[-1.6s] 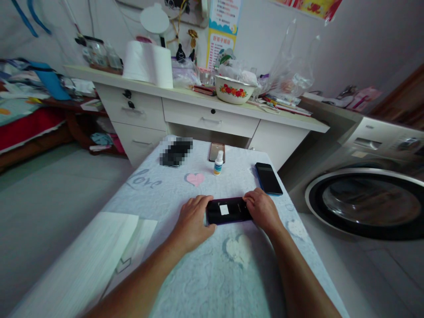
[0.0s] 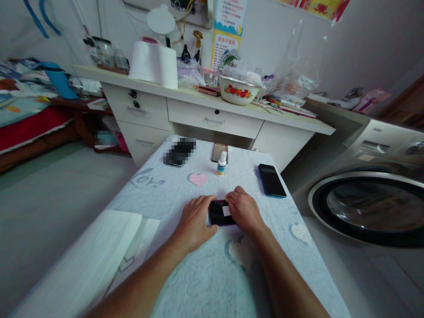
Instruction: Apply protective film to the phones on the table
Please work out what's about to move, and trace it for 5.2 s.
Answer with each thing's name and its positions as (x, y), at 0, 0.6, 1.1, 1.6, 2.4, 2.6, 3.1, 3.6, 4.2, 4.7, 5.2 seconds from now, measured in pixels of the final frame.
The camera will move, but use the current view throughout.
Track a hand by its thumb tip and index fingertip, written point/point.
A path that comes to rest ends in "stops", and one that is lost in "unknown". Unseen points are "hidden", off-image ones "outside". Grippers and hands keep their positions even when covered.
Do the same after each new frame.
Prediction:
left hand: (213, 224)/(217, 200) (214, 225)/(217, 200) (213, 224)/(214, 196) (214, 225)/(208, 191) stops
right hand: (229, 198)/(227, 203) (224, 199)/(222, 203) (219, 200)/(217, 204) (213, 203)/(210, 205) (214, 201)/(212, 204) (211, 202)/(208, 203) (215, 201)/(212, 204) (211, 204)/(207, 205) (213, 213)/(207, 214) (212, 210)/(207, 212) (214, 218)/(208, 222)

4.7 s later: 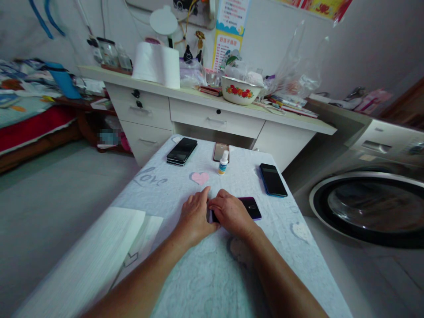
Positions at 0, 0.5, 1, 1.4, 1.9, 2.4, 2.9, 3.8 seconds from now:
right hand: (214, 208)/(209, 210) (217, 216)/(210, 219) (213, 207)/(208, 207) (213, 201)/(208, 201) (220, 199)/(219, 203) (215, 200)/(213, 204) (224, 198)/(223, 203) (226, 198)/(224, 202)

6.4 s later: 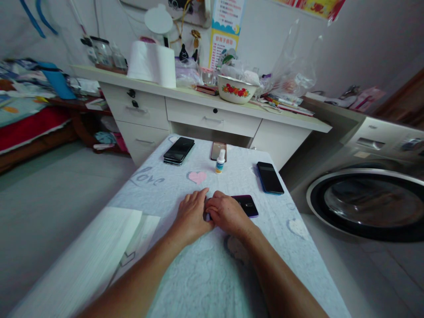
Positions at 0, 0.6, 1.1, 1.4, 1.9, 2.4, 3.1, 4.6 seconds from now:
left hand: (211, 219)/(208, 191) (214, 221)/(209, 192) (211, 220)/(209, 192) (210, 222)/(209, 192) (212, 228)/(210, 195) stops
right hand: (211, 211)/(208, 214) (214, 201)/(211, 204) (213, 213)/(207, 216) (212, 217)/(206, 223) (215, 221)/(210, 226) (219, 223)/(212, 226) (219, 220)/(213, 223) (220, 218)/(214, 221)

